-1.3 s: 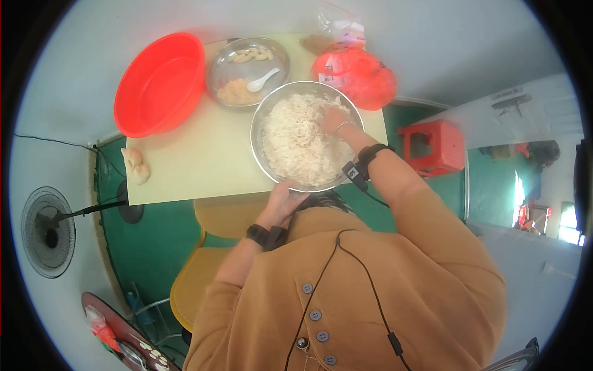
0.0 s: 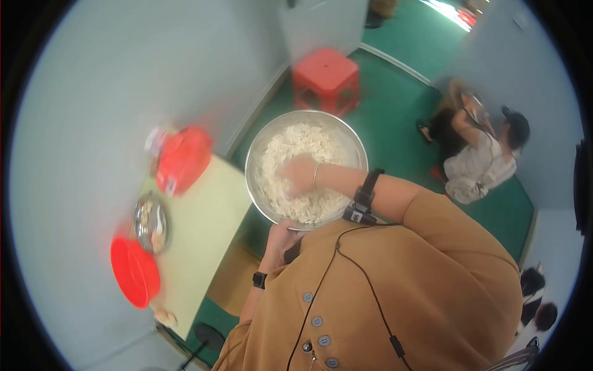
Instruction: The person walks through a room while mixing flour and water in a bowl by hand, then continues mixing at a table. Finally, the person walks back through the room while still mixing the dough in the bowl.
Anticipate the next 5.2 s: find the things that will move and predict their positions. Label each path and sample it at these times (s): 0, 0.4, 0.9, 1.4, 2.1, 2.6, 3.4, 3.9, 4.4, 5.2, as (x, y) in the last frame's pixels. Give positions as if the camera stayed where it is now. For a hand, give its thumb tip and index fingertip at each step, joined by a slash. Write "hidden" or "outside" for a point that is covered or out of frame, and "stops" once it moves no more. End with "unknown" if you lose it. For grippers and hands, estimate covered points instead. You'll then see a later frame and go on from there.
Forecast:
steel mixing bowl of dough: (307, 170) (367, 132) (399, 78) (428, 37) (404, 1) outside outside outside outside outside
left hand: (294, 223)/(299, 211) (340, 172)/(345, 169) (374, 95)/(378, 99) (412, 40)/(413, 45) (392, 4)/(394, 8) outside outside outside outside outside
right hand: (290, 193)/(279, 175) (387, 154)/(375, 139) (406, 77)/(406, 64) (441, 39)/(440, 35) (397, 1)/outside outside outside outside outside outside

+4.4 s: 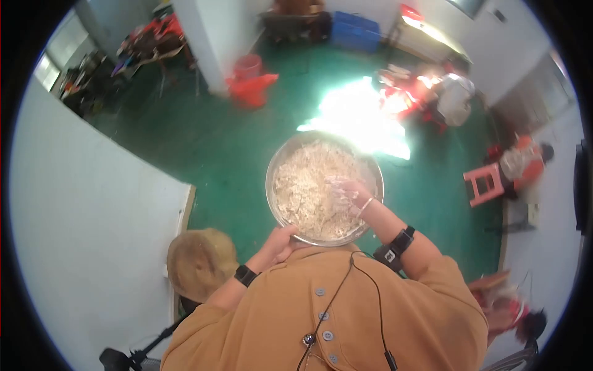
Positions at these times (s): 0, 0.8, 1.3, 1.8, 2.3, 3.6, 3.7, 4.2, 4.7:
steel mixing bowl of dough: (324, 189) (184, 125) (158, 98) (124, 108) (109, 112) (97, 84) (100, 80) (115, 62) (133, 42)
left hand: (298, 229)/(303, 218) (178, 153)/(183, 148) (155, 115)/(159, 115) (123, 119)/(126, 120) (105, 123)/(108, 123) (91, 93)/(94, 93) (94, 88)/(97, 88) (108, 70)/(111, 70) (125, 49)/(128, 49)
right hand: (336, 184)/(328, 179) (206, 132)/(199, 132) (162, 92)/(160, 92) (125, 109)/(122, 112) (109, 109)/(107, 109) (102, 83)/(102, 81) (106, 79)/(107, 78) (115, 63)/(116, 63) (135, 41)/(135, 40)

